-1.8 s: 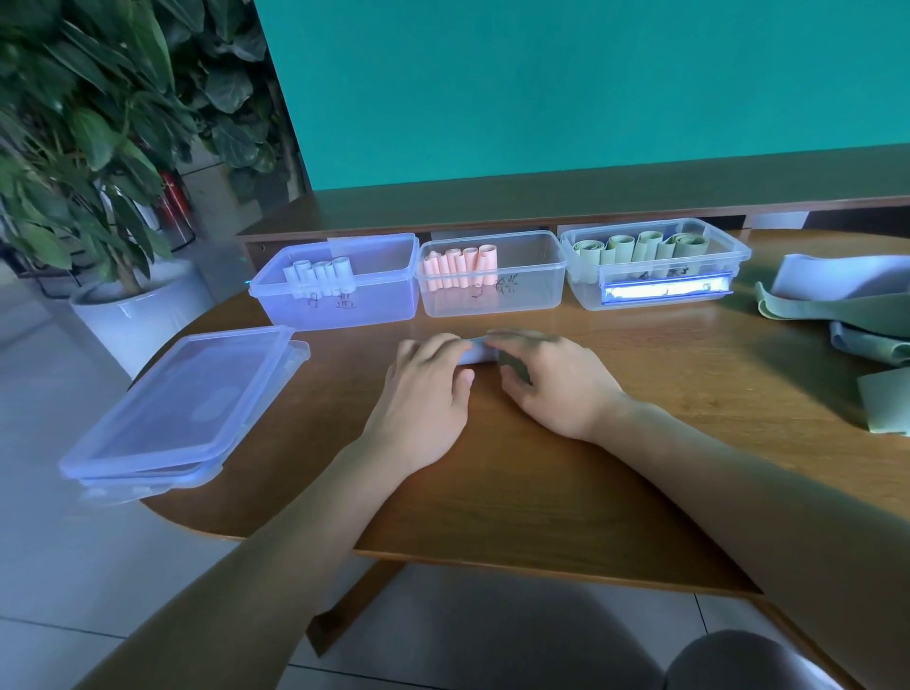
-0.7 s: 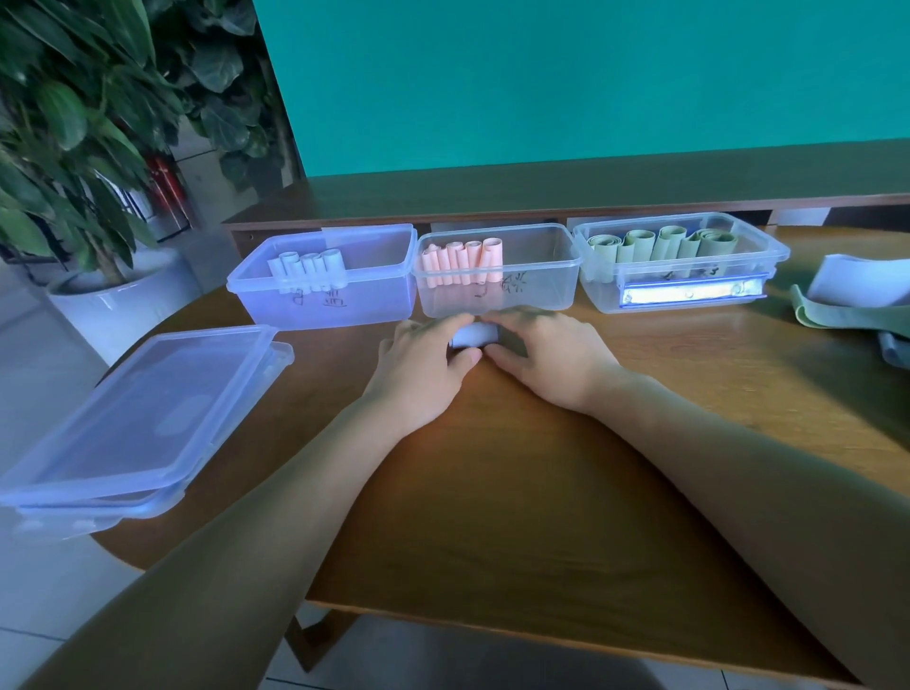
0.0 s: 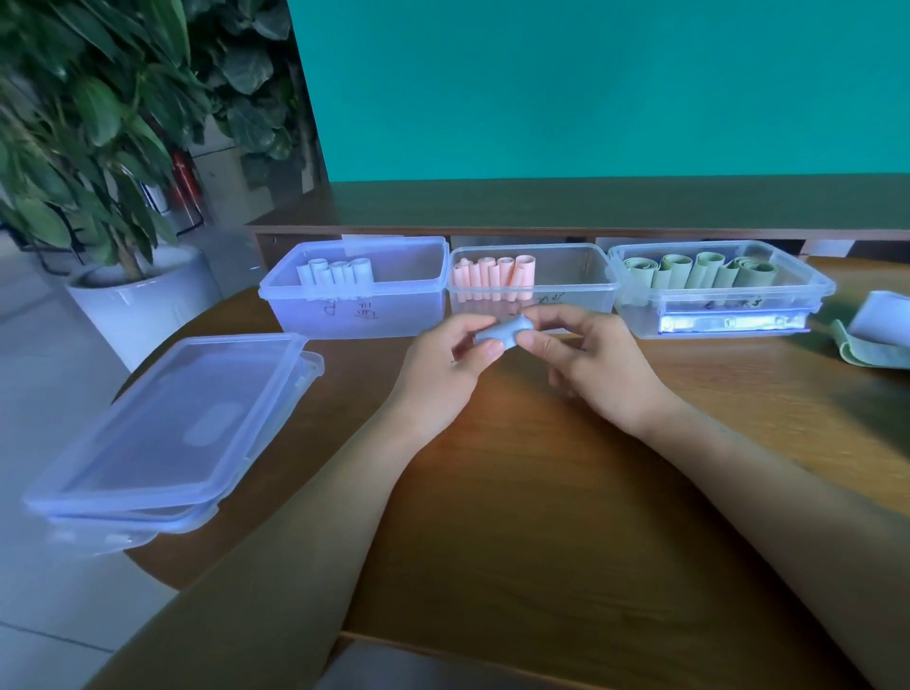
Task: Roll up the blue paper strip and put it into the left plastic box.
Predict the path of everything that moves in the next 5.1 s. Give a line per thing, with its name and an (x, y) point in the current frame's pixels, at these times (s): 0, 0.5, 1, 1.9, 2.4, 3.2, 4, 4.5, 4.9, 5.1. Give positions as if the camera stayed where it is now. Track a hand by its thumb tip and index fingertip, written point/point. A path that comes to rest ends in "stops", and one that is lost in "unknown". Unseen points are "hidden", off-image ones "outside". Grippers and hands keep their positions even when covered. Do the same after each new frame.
blue paper strip: (502, 333) (402, 242) (384, 264) (379, 279) (375, 278) (381, 275) (390, 277) (415, 271) (386, 241) (385, 228)
left hand: (499, 337)/(497, 316) (399, 258)/(387, 239) (314, 249)/(309, 239) (318, 263)/(323, 255) (317, 261)/(323, 256) (313, 257)/(319, 253) (313, 258)/(317, 253) (313, 257)/(314, 254) (368, 241)/(362, 206) (395, 240)/(383, 178)
right hand: (526, 336)/(522, 321) (430, 239)/(423, 232) (392, 245)/(394, 245) (379, 264)/(384, 263) (372, 264)/(386, 268) (386, 264)/(398, 265) (396, 255)/(408, 264) (418, 258)/(437, 252) (399, 240)/(403, 232) (405, 228)/(408, 220)

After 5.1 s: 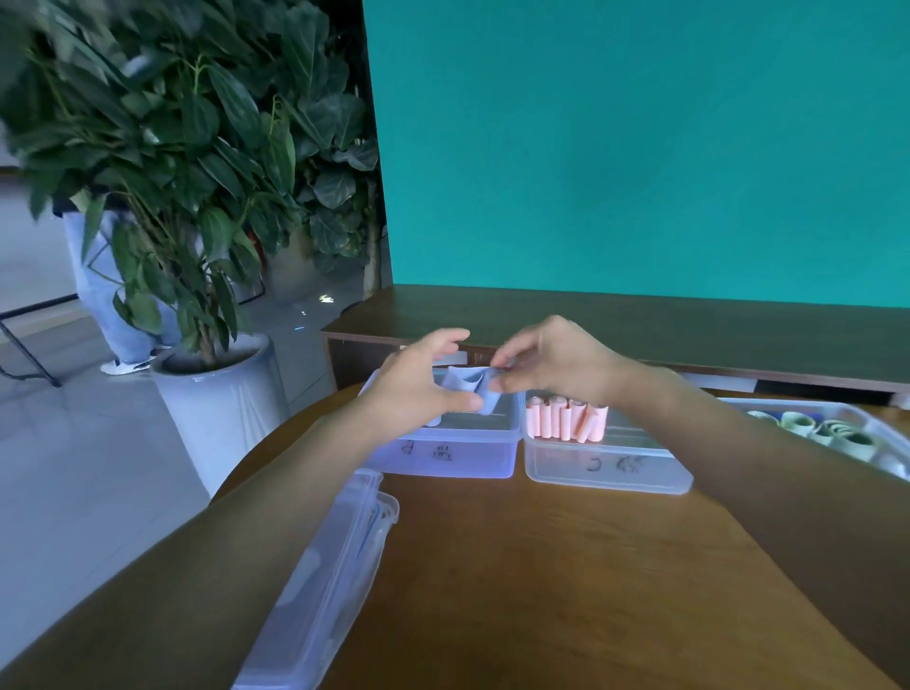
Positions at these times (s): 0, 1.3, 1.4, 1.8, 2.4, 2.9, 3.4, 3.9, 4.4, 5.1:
blue paper strip: (473, 386) (679, 689) outside outside outside outside outside (497, 542) (390, 391) (368, 452)
left hand: (485, 401)/(474, 336) (641, 650)/(614, 573) (636, 643)/(623, 589) (652, 659)/(641, 601) (667, 683)/(652, 619) outside/(644, 614) (619, 645)/(611, 606) (462, 506)/(465, 481) (349, 385)/(337, 359) (346, 402)/(356, 407)
right hand: (493, 388)/(496, 378) (683, 642)/(651, 635) (684, 651)/(661, 649) (698, 647)/(654, 599) (725, 642)/(655, 637) (694, 654)/(654, 636) (677, 650)/(638, 600) (522, 501)/(516, 471) (416, 375)/(419, 365) (382, 425)/(380, 419)

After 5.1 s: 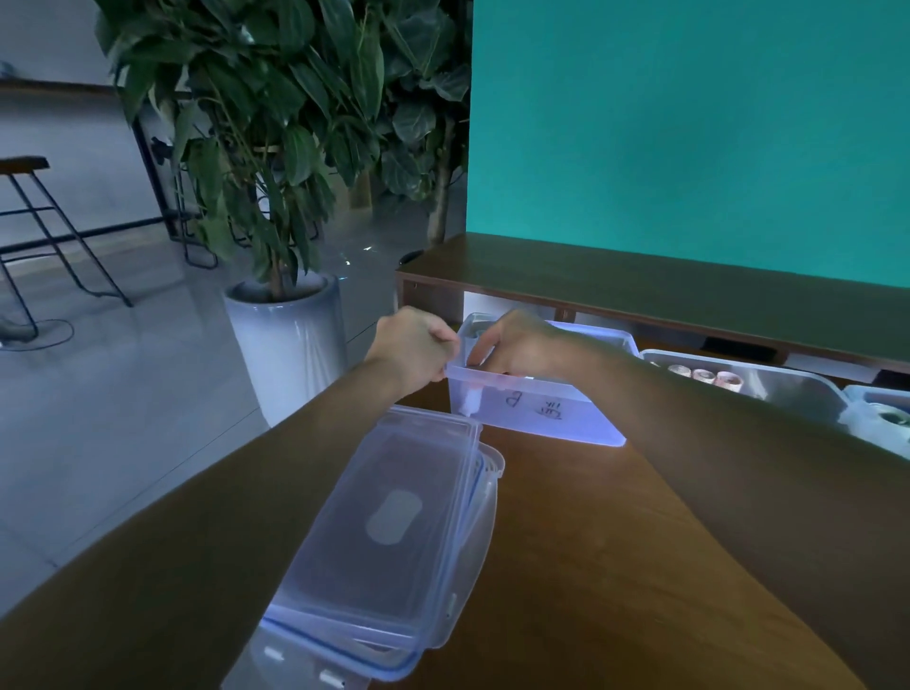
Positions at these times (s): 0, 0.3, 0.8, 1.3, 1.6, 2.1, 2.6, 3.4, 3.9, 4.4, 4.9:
blue paper strip: (472, 398) (468, 399) (465, 399) (465, 401) (465, 399) (466, 399) (466, 398) (467, 379) stops
right hand: (480, 372)/(475, 367) (485, 380)/(468, 371) (479, 388)/(459, 375) (482, 392)/(469, 380) (473, 381)/(468, 380) (466, 370)/(471, 376) (466, 367)/(475, 365) (479, 368)/(482, 363) (475, 353)/(490, 362) (489, 346)/(490, 347) (478, 343)/(499, 340)

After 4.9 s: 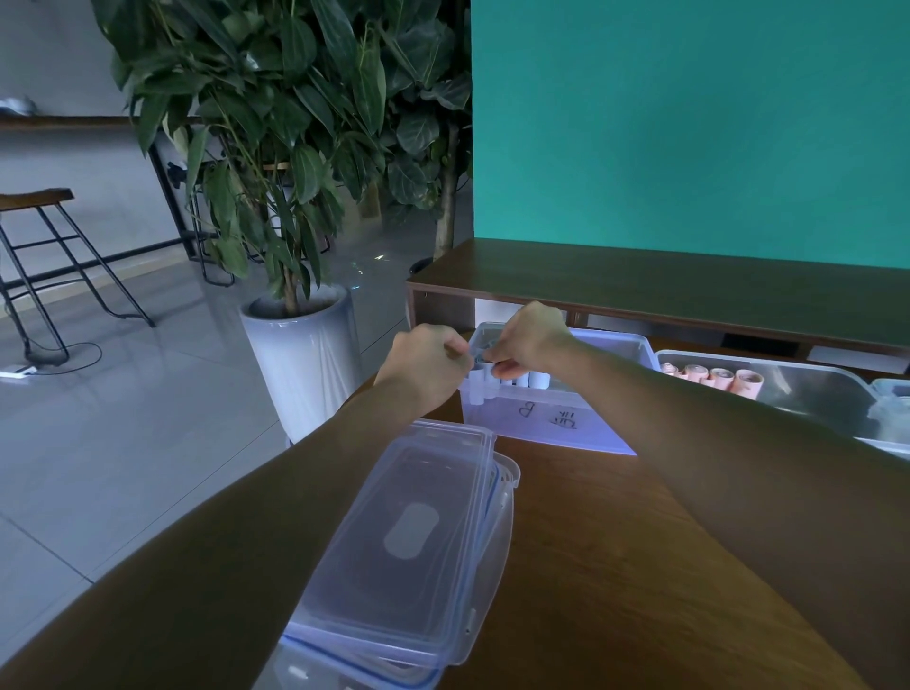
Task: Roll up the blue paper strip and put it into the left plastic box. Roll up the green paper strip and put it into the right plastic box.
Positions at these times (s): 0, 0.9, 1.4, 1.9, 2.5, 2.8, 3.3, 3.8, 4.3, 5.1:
left hand: (463, 351)/(470, 350) (510, 332)/(506, 318) outside outside outside outside outside unknown
right hand: (490, 352)/(510, 348) (590, 326)/(605, 367) outside outside outside outside outside unknown

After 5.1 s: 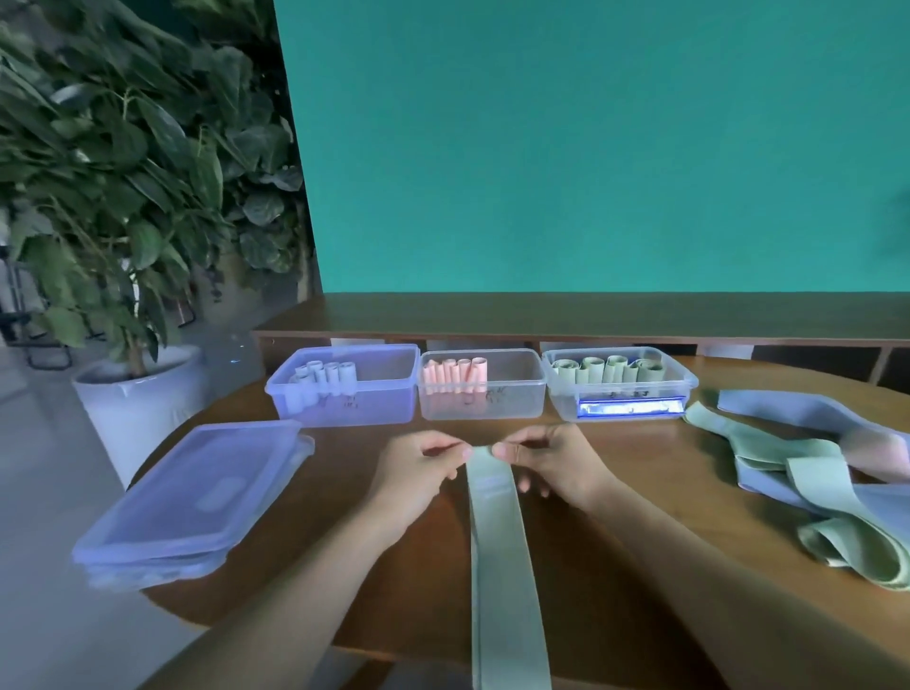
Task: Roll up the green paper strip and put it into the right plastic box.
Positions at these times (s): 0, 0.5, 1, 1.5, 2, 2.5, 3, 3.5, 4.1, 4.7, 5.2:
green paper strip: (505, 576) (491, 552) (484, 520) (482, 514) (483, 524) (481, 517) (480, 516) (482, 514) (480, 511) (480, 508) (479, 503)
left hand: (466, 446)/(472, 448) (452, 418)/(457, 419) (449, 412)/(443, 405) (455, 497)/(449, 467) (492, 639)/(485, 621) (486, 602)/(469, 608) (478, 600)/(493, 605) (488, 615)/(487, 606) (476, 579)/(477, 584) (483, 580)/(489, 573) (481, 575)/(481, 559)
right hand: (494, 450)/(496, 454) (481, 425)/(484, 427) (482, 420)/(490, 425) (492, 513)/(496, 493) (512, 647)/(508, 623) (505, 613)/(520, 622) (509, 610)/(500, 609) (507, 613)/(504, 610) (501, 583)/(511, 586) (509, 596)/(508, 586) (506, 562)/(505, 562)

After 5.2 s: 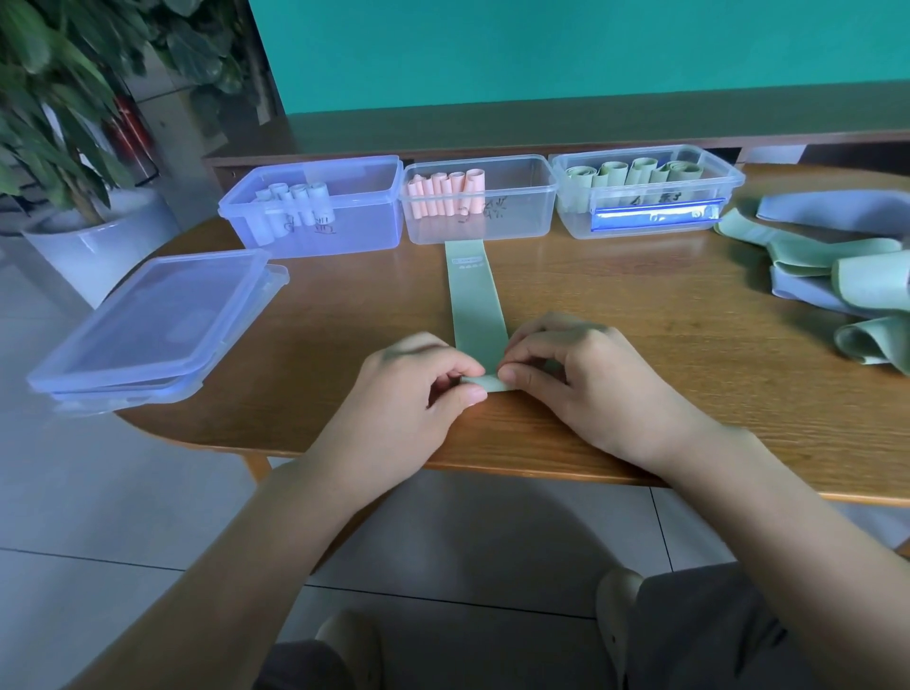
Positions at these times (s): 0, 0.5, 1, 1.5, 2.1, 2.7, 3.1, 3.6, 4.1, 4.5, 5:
green paper strip: (476, 316) (476, 314) (475, 308) (474, 304) (474, 296) (472, 289) (471, 284) (469, 276) (469, 269) (467, 265) (467, 261)
left hand: (479, 387)/(479, 373) (480, 382)/(481, 366) (471, 352)/(475, 347) (476, 352)/(476, 335) (474, 334)/(478, 317) (472, 325)/(477, 301) (461, 311)/(467, 280) (447, 303)/(464, 274) (443, 291)/(460, 262) (443, 286)/(458, 257) (447, 274)/(458, 247)
right hand: (507, 373)/(505, 374) (503, 375)/(499, 369) (499, 368)/(496, 354) (499, 352)/(493, 329) (498, 334)/(487, 314) (499, 326)/(486, 299) (499, 318)/(482, 293) (494, 313)/(479, 285) (493, 300)/(476, 274) (494, 291)/(476, 265) (492, 277)/(474, 250)

